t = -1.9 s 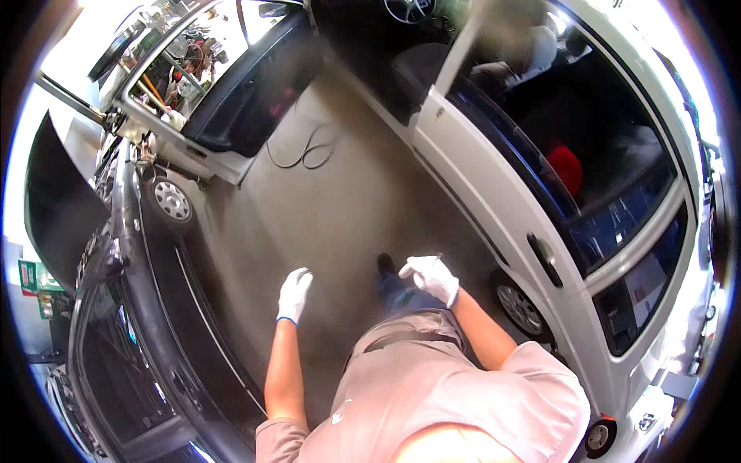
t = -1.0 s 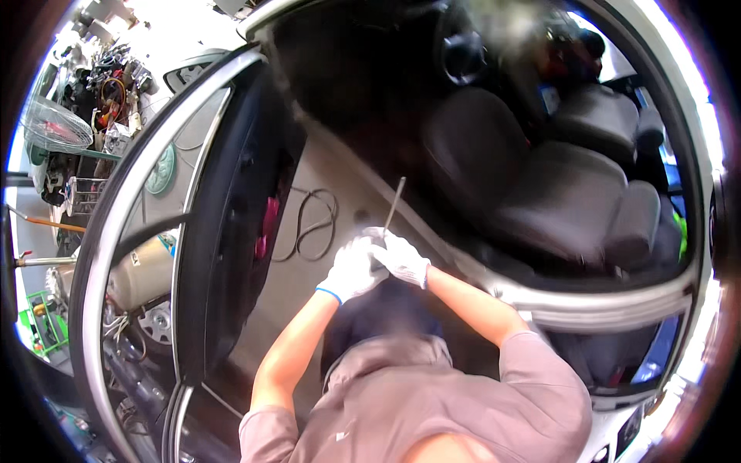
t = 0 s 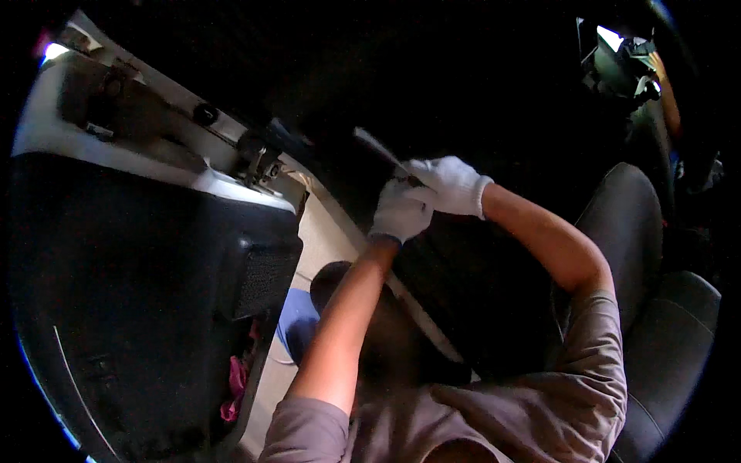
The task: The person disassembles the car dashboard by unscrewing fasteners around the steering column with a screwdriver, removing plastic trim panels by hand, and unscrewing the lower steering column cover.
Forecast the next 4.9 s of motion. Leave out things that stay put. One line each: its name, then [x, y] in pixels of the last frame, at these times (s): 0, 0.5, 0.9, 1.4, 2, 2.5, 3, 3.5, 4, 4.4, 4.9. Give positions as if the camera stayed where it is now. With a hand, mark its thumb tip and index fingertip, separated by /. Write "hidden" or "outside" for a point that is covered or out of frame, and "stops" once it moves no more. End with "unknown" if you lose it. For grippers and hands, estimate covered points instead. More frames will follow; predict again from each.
green-handled screwdriver: [399, 166] [361, 164] [322, 161] [313, 169] [314, 193] [307, 182] [309, 185] [315, 186] [318, 182] stops
left hand: [431, 207]/[425, 184] [358, 168]/[367, 156] [321, 155]/[343, 145] [307, 145]/[312, 143] [304, 145]/[304, 150] [298, 145]/[299, 148] [297, 142]/[300, 148] [304, 142]/[307, 150] [300, 143]/[304, 139] [296, 141]/[301, 136] [287, 131]/[294, 126]
right hand: [415, 198]/[407, 174] [387, 199]/[386, 184] [340, 195]/[335, 179] [338, 203]/[336, 193] [326, 217]/[320, 215] [328, 214]/[323, 218] [332, 212]/[323, 215] [337, 212]/[327, 213] [339, 222]/[334, 216] [335, 219]/[331, 213] [339, 211]/[334, 219]

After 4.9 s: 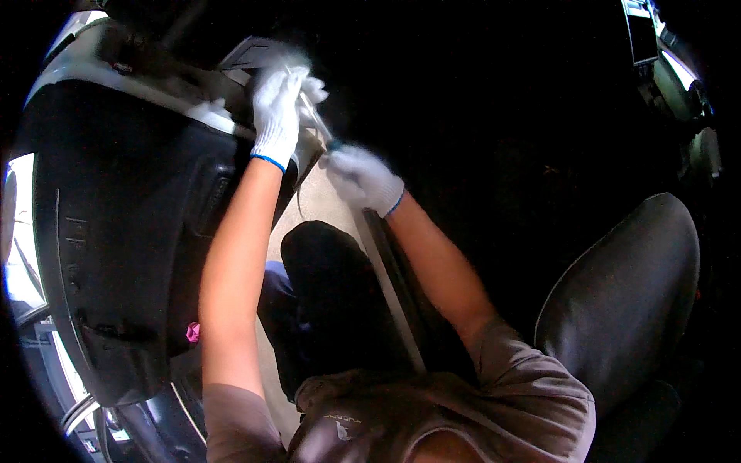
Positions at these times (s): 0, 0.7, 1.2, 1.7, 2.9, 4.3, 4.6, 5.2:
green-handled screwdriver: [318, 122] [324, 115] [312, 115] [326, 120] [317, 120] [321, 121] [319, 119] [335, 126]
left hand: [294, 71]/[306, 69] [355, 132]/[352, 127] [330, 121]/[330, 118] [353, 138]/[340, 135] [336, 138]/[328, 130] [343, 137]/[327, 120] [345, 129]/[329, 116] [315, 66]/[314, 64]
right hand: [332, 157]/[327, 164] [342, 153]/[343, 154] [328, 154]/[329, 158] [328, 151]/[340, 145] [356, 154]/[336, 166] [352, 160]/[337, 162] [352, 162]/[337, 169] [364, 160]/[347, 168]

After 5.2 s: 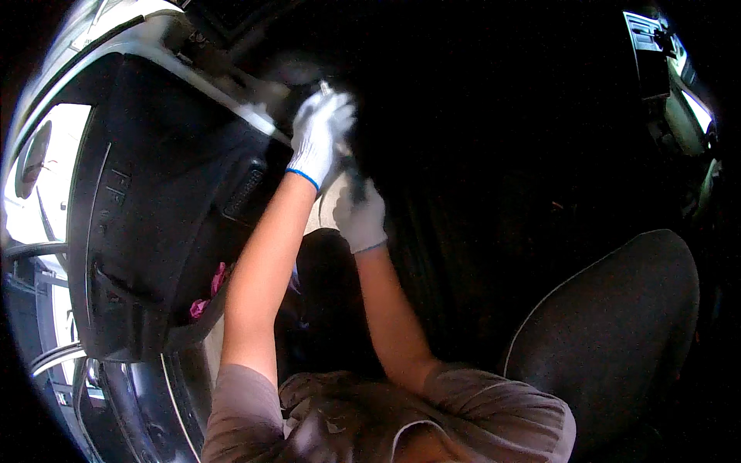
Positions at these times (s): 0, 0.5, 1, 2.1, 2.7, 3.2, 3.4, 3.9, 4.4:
green-handled screwdriver: [343, 148] [338, 152] [331, 157] [327, 155] [296, 174] [284, 180] [280, 183] [292, 184] [288, 183]
left hand: [330, 92]/[331, 90] [310, 81]/[321, 79] [303, 82]/[313, 81] [307, 85]/[313, 86] [270, 103]/[280, 98] [253, 111]/[266, 109] [253, 111]/[260, 111] [259, 111]/[268, 111] [261, 111]/[268, 112]
right hand: [366, 182]/[349, 187] [356, 180]/[342, 176] [354, 179]/[341, 172] [355, 183]/[339, 182] [314, 190]/[301, 185] [307, 195]/[295, 192] [308, 194]/[294, 192] [318, 200]/[300, 197] [312, 201]/[299, 199]

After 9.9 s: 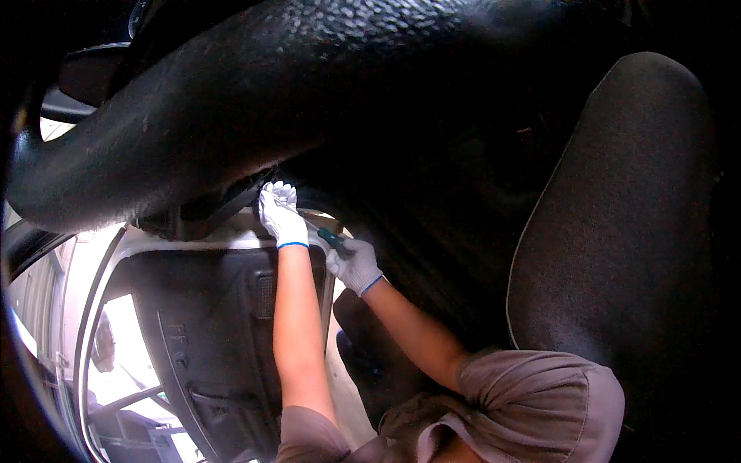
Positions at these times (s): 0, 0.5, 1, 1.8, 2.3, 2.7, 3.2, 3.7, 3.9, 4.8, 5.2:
green-handled screwdriver: [317, 230] [306, 243] [313, 233] [302, 242] [310, 230] [309, 224] [318, 218] [325, 211] [322, 191] [303, 192] [291, 249]
left hand: [258, 193]/[265, 187] [256, 194]/[262, 192] [254, 193]/[265, 186] [249, 198]/[259, 191] [253, 197]/[263, 187] [252, 203]/[263, 194] [270, 210]/[281, 202] [295, 209]/[303, 202] [314, 206]/[321, 198] [393, 191]/[390, 181] [258, 217]/[280, 196]
right hand: [346, 235]/[330, 237] [339, 239]/[325, 241] [340, 239]/[328, 239] [337, 239]/[322, 242] [336, 239]/[329, 236] [338, 238]/[322, 235] [342, 237]/[330, 232] [344, 234]/[331, 230] [330, 215]/[324, 209] [300, 214]/[292, 208] [303, 241]/[287, 258]

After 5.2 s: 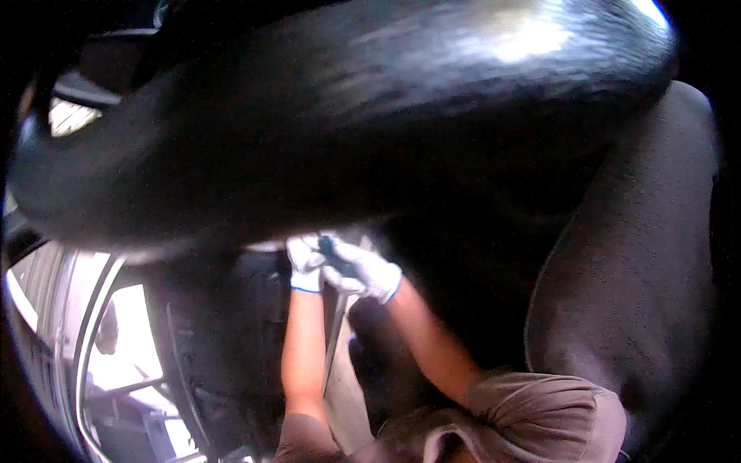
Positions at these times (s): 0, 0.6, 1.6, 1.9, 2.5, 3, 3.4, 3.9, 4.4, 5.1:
green-handled screwdriver: [325, 245] [336, 250] [315, 234] [315, 232] [310, 239] [306, 229] [308, 230] [312, 230] [303, 231] [303, 232]
left hand: [291, 210]/[316, 191] [265, 232]/[279, 223] [245, 200]/[259, 191] [244, 200]/[261, 192] [246, 200]/[262, 191] [245, 202]/[263, 193] [247, 201]/[265, 193] [246, 201]/[262, 190] [243, 198]/[254, 189] [219, 225]/[213, 205]
right hand: [340, 238]/[322, 254] [383, 247]/[380, 242] [367, 236]/[359, 229] [367, 233]/[359, 226] [354, 242]/[332, 242] [330, 245]/[332, 218] [361, 233]/[343, 246] [363, 233]/[347, 231] [356, 234]/[340, 238] [353, 236]/[333, 240]

